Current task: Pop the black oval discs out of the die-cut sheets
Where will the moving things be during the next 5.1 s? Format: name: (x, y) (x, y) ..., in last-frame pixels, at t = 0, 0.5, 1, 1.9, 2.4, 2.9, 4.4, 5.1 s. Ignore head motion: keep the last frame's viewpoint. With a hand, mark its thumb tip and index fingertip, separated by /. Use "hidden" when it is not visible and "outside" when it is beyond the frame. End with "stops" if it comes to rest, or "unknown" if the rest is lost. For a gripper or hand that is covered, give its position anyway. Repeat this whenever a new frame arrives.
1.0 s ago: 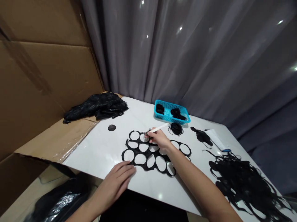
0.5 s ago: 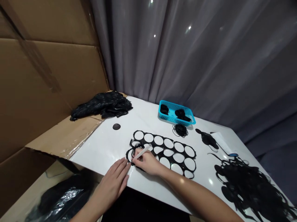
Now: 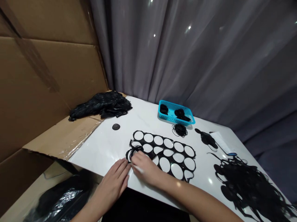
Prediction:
white pen-like tool: (139, 168) (187, 133) (189, 146) (199, 143) (205, 107) (190, 109) (272, 170) (214, 139)
black die-cut sheet with holes: (162, 154) (163, 153) (174, 142) (174, 142) (163, 149) (161, 148) hidden hidden
bunch of black rings: (136, 151) (172, 137) (175, 157) (176, 148) (189, 113) (183, 115) hidden hidden
left hand: (127, 175)/(132, 165) (130, 167)/(134, 162) (176, 159)/(177, 147) (171, 142)/(170, 133) (149, 143)/(153, 138) (140, 141)/(142, 138) (121, 105)/(119, 101) (186, 115)/(176, 120)
right hand: (133, 164)/(132, 168) (173, 134)/(177, 138) (180, 154)/(180, 154) (193, 150)/(191, 152) (190, 110)/(194, 113) (186, 113)/(185, 114) (239, 151)/(229, 152) (190, 124)/(182, 127)

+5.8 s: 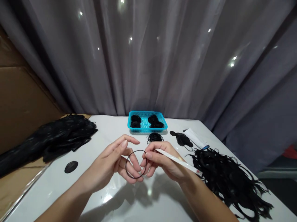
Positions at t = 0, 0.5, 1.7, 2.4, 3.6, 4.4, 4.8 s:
white pen-like tool: (179, 162) (189, 162) (164, 139) (161, 151) (145, 184) (179, 163) (169, 154)
thin black ring: (136, 164) (150, 153) hidden hidden hidden hidden hidden
black die-cut sheet with discs: hidden hidden (62, 136) (55, 137) (115, 167) (141, 178) (139, 177)
left hand: (129, 140)/(138, 145) (130, 144)/(134, 139) (63, 131)/(58, 130) (71, 132)/(73, 131) (78, 169)/(83, 166) (112, 155)/(110, 153) (109, 150)/(110, 145)
right hand: (145, 154)/(143, 158) (157, 144)/(157, 147) (160, 135)/(164, 139) (153, 142)/(156, 149) (139, 174)/(138, 172) (171, 151)/(176, 159) (167, 150)/(170, 151)

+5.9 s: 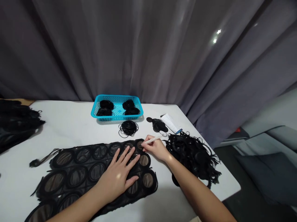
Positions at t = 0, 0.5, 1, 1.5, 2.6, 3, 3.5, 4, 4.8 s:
white pen-like tool: (151, 140) (151, 140) (154, 149) (157, 158) (164, 177) (164, 177) (163, 177) (177, 160) (148, 182)
left hand: (137, 175)/(141, 156) (137, 175)/(141, 156) (137, 175)/(141, 159) (134, 183)/(144, 170) (140, 210)/(150, 191) (139, 211)/(150, 192) (139, 209)/(150, 191) (138, 216)/(150, 195) outside/(135, 201)

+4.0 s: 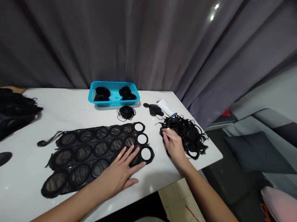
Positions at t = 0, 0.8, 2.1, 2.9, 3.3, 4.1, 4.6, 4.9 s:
white pen-like tool: (169, 137) (144, 155) (139, 138) (135, 159) (137, 123) (135, 126) (145, 114) (123, 129)
left hand: (136, 180)/(146, 164) (125, 187)/(133, 169) (125, 166)/(131, 150) (125, 165)/(131, 151) (125, 153)/(127, 139) (124, 150)/(127, 138) (122, 151)/(123, 137) (113, 155)/(115, 141)
right hand: (161, 138)/(157, 139) (134, 164)/(135, 165) (130, 145)/(131, 146) (132, 146)/(129, 147) (132, 124)/(130, 126) (127, 133)/(127, 135) (136, 115)/(134, 117) (115, 133)/(113, 135)

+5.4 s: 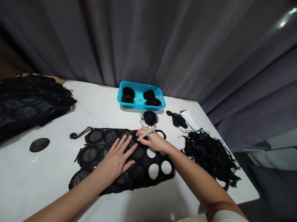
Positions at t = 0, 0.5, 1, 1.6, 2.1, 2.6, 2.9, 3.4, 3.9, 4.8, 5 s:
white pen-like tool: (147, 133) (152, 136) (158, 139) (150, 151) (148, 157) (164, 151) (153, 175) (152, 175) (169, 156) (134, 175) (134, 169)
left hand: (135, 159)/(138, 145) (134, 159)/(138, 145) (134, 170)/(139, 154) (132, 179)/(139, 165) (131, 179)/(139, 164) (134, 196)/(142, 179) (133, 207)/(141, 189) (132, 206)/(142, 189) (132, 205)/(142, 190) (113, 215)/(122, 196) (112, 214)/(122, 195)
right hand: (138, 139)/(139, 141) (137, 141)/(135, 143) (150, 137)/(147, 140) (139, 158)/(142, 162) (137, 162)/(137, 165) (154, 147)/(151, 149) (140, 184)/(140, 186) (141, 184)/(143, 188) (156, 156)/(152, 157) (122, 188)/(125, 193) (121, 192)/(120, 196)

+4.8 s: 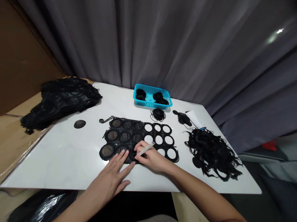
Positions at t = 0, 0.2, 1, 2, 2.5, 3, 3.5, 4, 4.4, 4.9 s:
white pen-like tool: (145, 149) (145, 145) (146, 135) (145, 133) (142, 149) (154, 117) (144, 122) (152, 114) (159, 107) (133, 120)
left hand: (128, 177)/(136, 163) (128, 176)/(136, 163) (131, 156)/(137, 145) (131, 158)/(138, 145) (130, 157)/(137, 145) (133, 144)/(135, 135) (131, 142)/(137, 132) (131, 141)/(136, 132) (132, 142)/(136, 131) (123, 144)/(126, 132)
right hand: (136, 157)/(139, 160) (135, 160)/(134, 163) (137, 139)/(138, 142) (138, 140)/(141, 141) (138, 144)/(135, 146) (147, 118)/(147, 121) (137, 127)/(139, 128) (136, 130)/(135, 131) (150, 108)/(148, 111) (126, 126)/(127, 127)

